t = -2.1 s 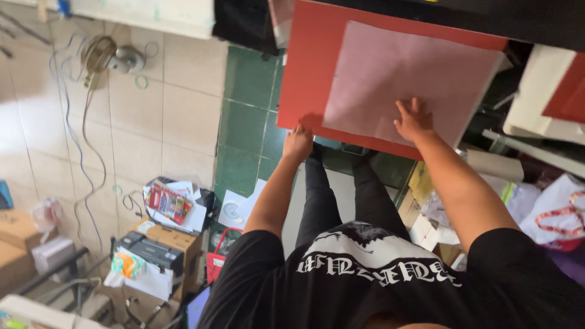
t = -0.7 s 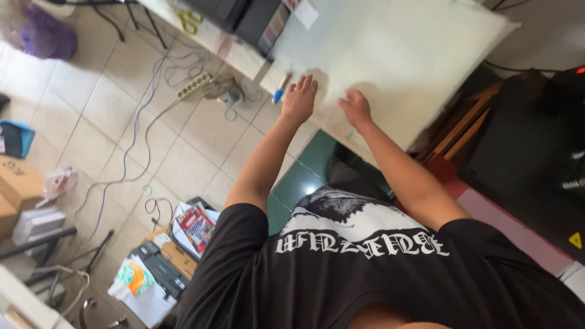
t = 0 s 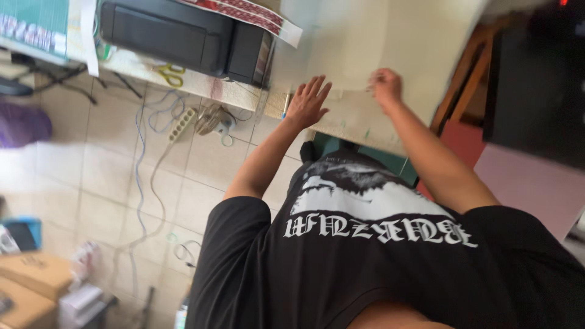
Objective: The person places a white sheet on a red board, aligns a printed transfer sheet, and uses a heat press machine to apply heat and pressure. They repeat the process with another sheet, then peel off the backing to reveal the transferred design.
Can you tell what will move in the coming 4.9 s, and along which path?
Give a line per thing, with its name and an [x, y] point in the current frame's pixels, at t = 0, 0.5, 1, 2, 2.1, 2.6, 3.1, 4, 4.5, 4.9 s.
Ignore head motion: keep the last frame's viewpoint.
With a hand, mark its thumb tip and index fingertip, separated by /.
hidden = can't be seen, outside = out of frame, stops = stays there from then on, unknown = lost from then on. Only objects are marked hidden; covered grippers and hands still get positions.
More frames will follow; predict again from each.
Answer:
small translucent white sheet: [334, 44] [456, 125] [537, 185] [542, 213] [526, 207] [503, 176] [472, 144] [472, 147] [474, 139] [474, 139]
left hand: [326, 112]/[327, 84] [427, 127]/[442, 102] [513, 145]/[504, 151] [548, 203]/[547, 202] [543, 193]/[543, 188] [483, 184]/[483, 184] [459, 157]/[453, 149] [473, 205]/[476, 185] [433, 201]/[428, 189] [346, 189]/[349, 183]
right hand: [375, 81]/[371, 75] [446, 156]/[445, 147] [560, 223]/[553, 220] [542, 231]/[571, 226] [536, 228]/[535, 221] [530, 196]/[535, 190] [525, 203]/[538, 192] [544, 203]/[559, 191] [483, 178]/[487, 161] [387, 159]/[387, 146]

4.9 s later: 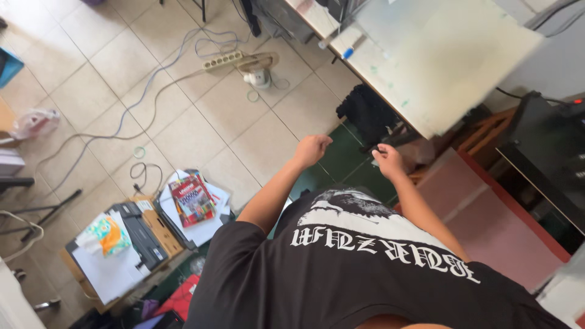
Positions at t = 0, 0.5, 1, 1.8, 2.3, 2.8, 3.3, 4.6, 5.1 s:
long printed transfer paper strip: [321, 4] [321, 4] outside outside [415, 90] [419, 213] [415, 268] outside [547, 301]
left hand: [324, 143]/[330, 140] [302, 56]/[302, 55] [285, 16]/[285, 14] outside [380, 82]/[382, 80] [382, 207]/[385, 208] [421, 270]/[422, 270] [515, 261]/[523, 268] [481, 227]/[481, 229]
right hand: [371, 147]/[377, 141] [349, 19]/[356, 11] outside outside [495, 141]/[488, 148] [474, 239]/[480, 241] [433, 280]/[422, 283] outside outside

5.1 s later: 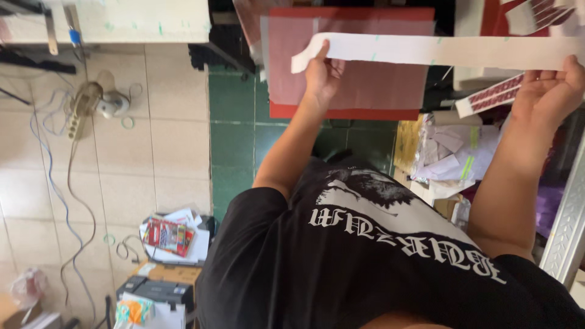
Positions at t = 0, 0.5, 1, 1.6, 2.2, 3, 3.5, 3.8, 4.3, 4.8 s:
long printed transfer paper strip: [434, 51] [379, 59] [376, 50] [351, 51] [351, 48] [355, 47] [352, 49] stops
left hand: [324, 42]/[329, 42] [279, 63]/[275, 67] [290, 68]/[271, 55] [305, 71]/[286, 56] [303, 67]/[284, 53] [299, 73]/[281, 59] [255, 99]/[257, 96] [259, 106]/[259, 102] [376, 66]/[375, 61] [396, 75]/[393, 60]
right hand: [573, 60]/[569, 48] [490, 60]/[489, 53] [474, 54]/[469, 53] [417, 74]/[442, 58] [401, 79]/[414, 64] [402, 77]/[417, 63] [400, 77]/[414, 61] [398, 75]/[413, 58] [407, 68]/[411, 65] [409, 70]/[406, 71]

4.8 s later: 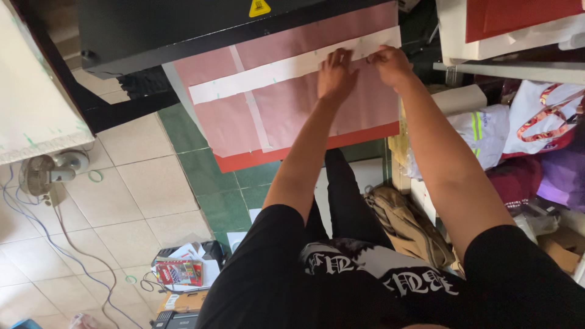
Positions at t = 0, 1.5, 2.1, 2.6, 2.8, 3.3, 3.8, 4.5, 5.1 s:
long printed transfer paper strip: [297, 66] [283, 71] [283, 71] [283, 71] [283, 71] [283, 71] [283, 71] hidden hidden
red sliding heat press board: [297, 90] [297, 90] [297, 90] [297, 90] [297, 90] [288, 86] [283, 66] [266, 55] [264, 94]
black heat press lid with lever: [219, 27] [219, 27] [219, 27] [219, 27] [219, 27] [219, 27] [219, 27] [219, 27] outside
left hand: [359, 70]/[352, 51] [270, 121]/[250, 99] [255, 174]/[234, 158] [284, 177]/[274, 168] [307, 162]/[298, 158] [300, 141]/[300, 136] [293, 123]/[295, 121] [300, 93]/[300, 91] outside
right hand: [375, 56]/[372, 55] [367, 71]/[379, 40] [360, 145]/[368, 126] [364, 180]/[367, 170] [369, 190]/[372, 178] [362, 186]/[363, 175] [372, 188]/[374, 178] [365, 177]/[369, 167] [306, 88]/[305, 65]

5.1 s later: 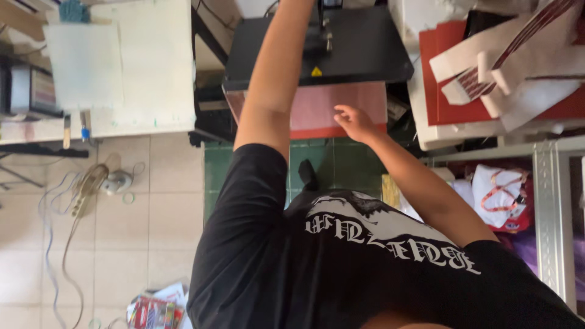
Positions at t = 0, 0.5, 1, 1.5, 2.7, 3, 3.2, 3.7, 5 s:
black heat press lid with lever: [318, 46] [312, 84] [310, 80] [308, 71] [301, 73] stops
left hand: [341, 25]/[337, 19] [339, 70]/[336, 71] [329, 120]/[324, 119] [325, 113]/[320, 114] [298, 137]/[290, 123] [302, 140]/[297, 127] [306, 151]/[303, 138] [300, 139]/[294, 124] [287, 137]/[281, 131]
right hand: [338, 119]/[339, 109] [355, 65]/[341, 75] [329, 111]/[317, 116] [326, 109]/[315, 114] [327, 120]/[331, 110] [323, 122]/[327, 112] [321, 127]/[324, 116] [309, 138]/[314, 128] [320, 129]/[324, 123]

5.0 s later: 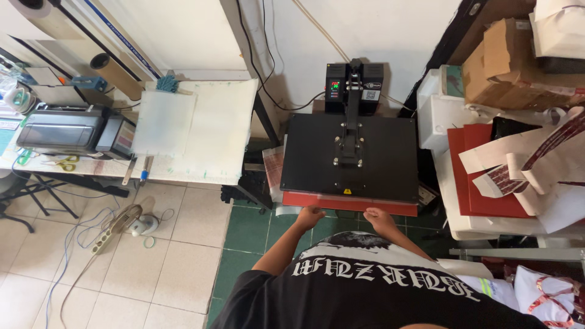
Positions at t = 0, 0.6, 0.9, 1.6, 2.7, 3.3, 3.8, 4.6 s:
left hand: [328, 211]/[322, 205] [330, 212]/[328, 208] [330, 213]/[328, 208] [330, 220]/[327, 215] [322, 228]/[321, 225] [329, 235]/[326, 231] [344, 243]/[340, 238] [346, 253]/[340, 246]
right hand: [360, 210]/[364, 205] [356, 209]/[357, 204] [357, 211]/[359, 206] [368, 225]/[371, 222] [362, 243]/[366, 238] [371, 242]/[374, 237] [378, 250]/[382, 240] [377, 253]/[382, 241]

